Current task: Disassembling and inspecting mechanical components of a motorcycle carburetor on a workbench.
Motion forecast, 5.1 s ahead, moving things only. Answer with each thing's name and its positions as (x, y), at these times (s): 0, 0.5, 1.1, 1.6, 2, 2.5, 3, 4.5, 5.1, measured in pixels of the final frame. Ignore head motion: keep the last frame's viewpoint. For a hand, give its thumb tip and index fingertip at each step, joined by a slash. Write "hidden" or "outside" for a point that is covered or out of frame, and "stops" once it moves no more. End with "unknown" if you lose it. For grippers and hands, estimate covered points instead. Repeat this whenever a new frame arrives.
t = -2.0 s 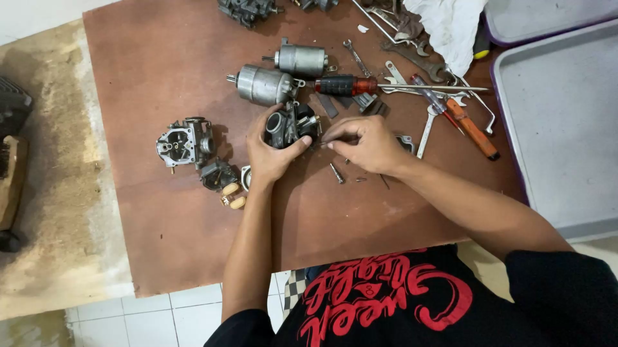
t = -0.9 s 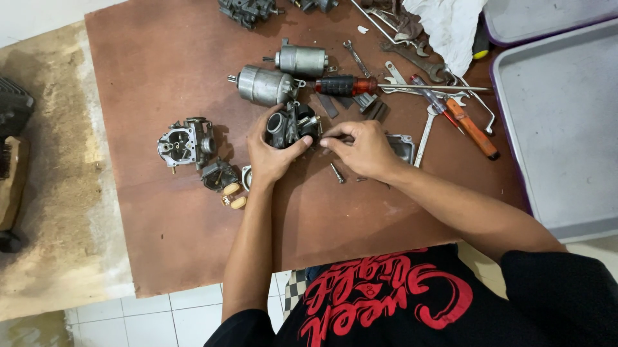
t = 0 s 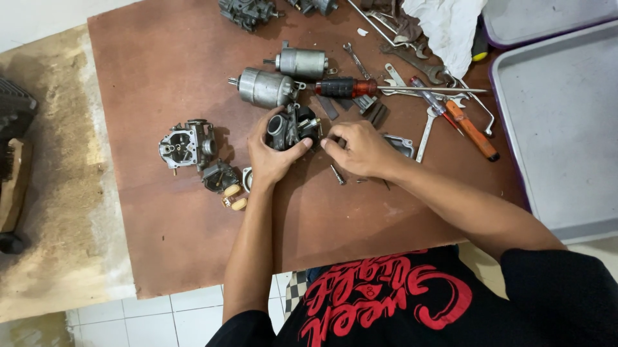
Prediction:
carburetor body with black float: (293, 128) (292, 128) (291, 128) (292, 128) (291, 128) (293, 141) (286, 148) (283, 148) (302, 167)
small rolled piece of sandpaper: (323, 141) (323, 138) (339, 121) (323, 143) (331, 134) (324, 141) (322, 144) hidden (325, 142)
left hand: (312, 145)/(283, 108) (311, 144)/(283, 108) (310, 144)/(283, 108) (311, 145)/(282, 108) (311, 145)/(282, 108) (285, 159)/(287, 110) (265, 167)/(289, 116) (258, 151)/(290, 120) (280, 181)/(311, 132)
right hand: (325, 144)/(330, 146) (327, 143)/(328, 147) (343, 125)/(341, 120) (326, 145)/(327, 145) (339, 138)/(336, 130) (330, 144)/(329, 136) (332, 143)/(325, 141) (320, 177)/(322, 177) (333, 144)/(331, 142)

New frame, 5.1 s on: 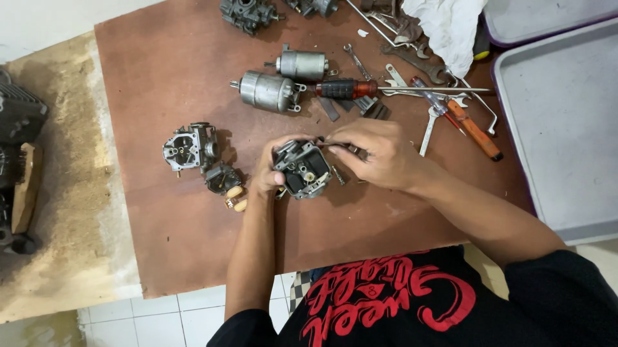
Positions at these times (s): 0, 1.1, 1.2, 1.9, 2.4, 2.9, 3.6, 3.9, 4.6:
carburetor body with black float: (303, 170) (315, 165) (317, 164) (320, 159) stops
small rolled piece of sandpaper: (325, 145) (333, 148) (333, 147) (334, 139) (331, 139) (330, 138) (333, 139) (341, 138) hidden
left hand: (281, 184)/(313, 135) (316, 187)/(323, 140) (320, 187)/(324, 138) (333, 180)/(324, 135) (333, 180)/(325, 136) (333, 178)/(323, 134) stops
right hand: (333, 146)/(331, 144) (342, 147)/(351, 148) (342, 147)/(351, 148) (342, 136)/(361, 145) (338, 136)/(360, 145) (336, 138)/(351, 137) (340, 140)/(352, 142) (347, 134)/(358, 140) (378, 103)/(379, 103)

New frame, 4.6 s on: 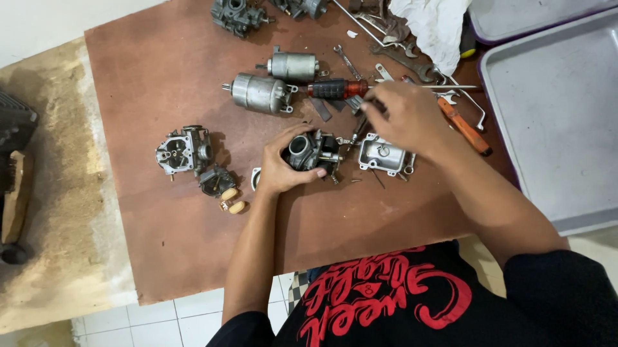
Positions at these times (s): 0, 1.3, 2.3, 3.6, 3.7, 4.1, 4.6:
carburetor body with black float: (311, 153) (299, 139) (301, 140) (302, 150) (296, 147) (290, 146) (291, 148)
silver carburetor float bowl: (385, 155) (385, 155) (407, 112) (406, 106) stops
short brown-handled screwdriver: (358, 130) (381, 115) (413, 84) (380, 149) (381, 148) (372, 149) (353, 146)
left hand: (329, 174)/(314, 130) (317, 158)/(295, 117) (313, 157)/(295, 118) (319, 173)/(301, 126) (314, 168)/(296, 123) (306, 170)/(291, 124) (308, 173)/(294, 126)
right hand: (368, 101)/(369, 100) (388, 122)/(395, 108) (417, 96)/(428, 81) (377, 162)/(385, 142) (379, 159)/(383, 140) (372, 159)/(371, 142) (353, 150)/(347, 139)

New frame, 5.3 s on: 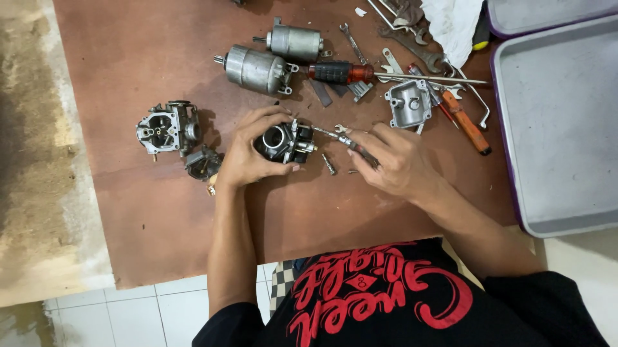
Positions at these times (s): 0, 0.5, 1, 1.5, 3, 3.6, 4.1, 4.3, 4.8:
right hand: (352, 147)/(350, 137) (356, 145)/(349, 137) (361, 130)/(349, 128) (361, 135)/(352, 133) (354, 147)/(348, 137) (359, 149)/(351, 144) (352, 141)/(351, 135) (347, 140)/(349, 129) (345, 134)/(353, 125)

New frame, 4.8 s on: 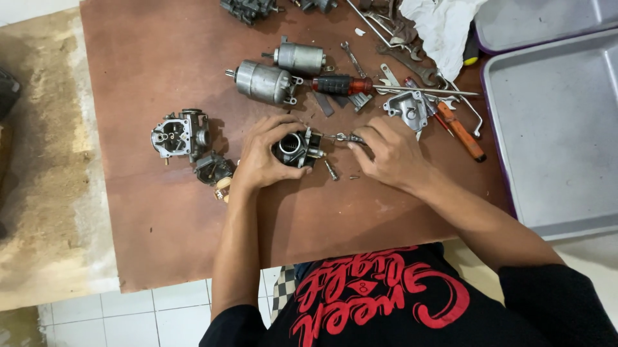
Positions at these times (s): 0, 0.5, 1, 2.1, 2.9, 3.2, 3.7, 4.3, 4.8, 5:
small rolled piece of sandpaper: hidden hidden (321, 137) hidden hidden (321, 150) (323, 153) (343, 166) hidden hidden
left hand: (311, 170)/(305, 129) (310, 170)/(304, 128) (312, 170)/(302, 125) (312, 170)/(301, 121) (314, 167)/(303, 124) (313, 163)/(300, 124) (314, 161)/(300, 122) (321, 158)/(299, 117) (324, 163)/(302, 125) (325, 169)/(300, 130)
right hand: (350, 140)/(357, 132) (338, 135)/(343, 129) (326, 138)/(325, 134) (309, 158)/(317, 158) (313, 160)/(321, 161) (325, 155)/(326, 155) (328, 157)/(327, 153) (346, 172)/(343, 165) (354, 187)/(350, 179) (352, 194)/(352, 186)

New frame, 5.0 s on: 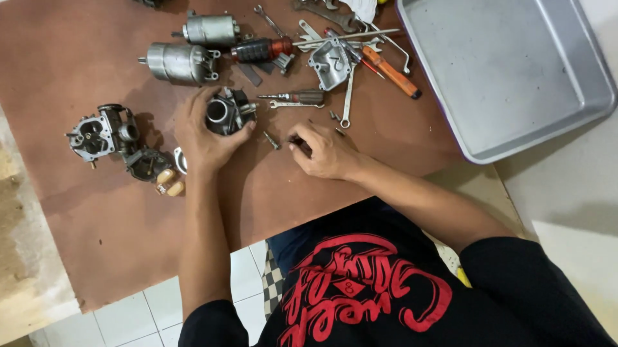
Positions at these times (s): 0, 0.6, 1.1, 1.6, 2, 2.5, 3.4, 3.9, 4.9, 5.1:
carburetor body with black float: (230, 111) (228, 126) (229, 127) (229, 124) (227, 124) (230, 127) (232, 121) (235, 121) (228, 124) (222, 123)
left hand: (257, 125)/(219, 88) (253, 137)/(217, 105) (251, 136)/(216, 105) (251, 133)/(216, 102) (251, 132)/(213, 101) (256, 136)/(217, 102) (257, 133)/(217, 97) (256, 140)/(221, 92) (255, 150)/(216, 96) (251, 150)/(211, 94)
right hand: (291, 146)/(287, 138) (293, 169)/(291, 165) (294, 169)/(290, 165) (293, 168)/(288, 164) (287, 162)/(283, 157) (261, 115)/(255, 113) (271, 119)/(261, 115) (265, 123)/(260, 120) (265, 109)/(260, 105) (265, 111)/(260, 107)

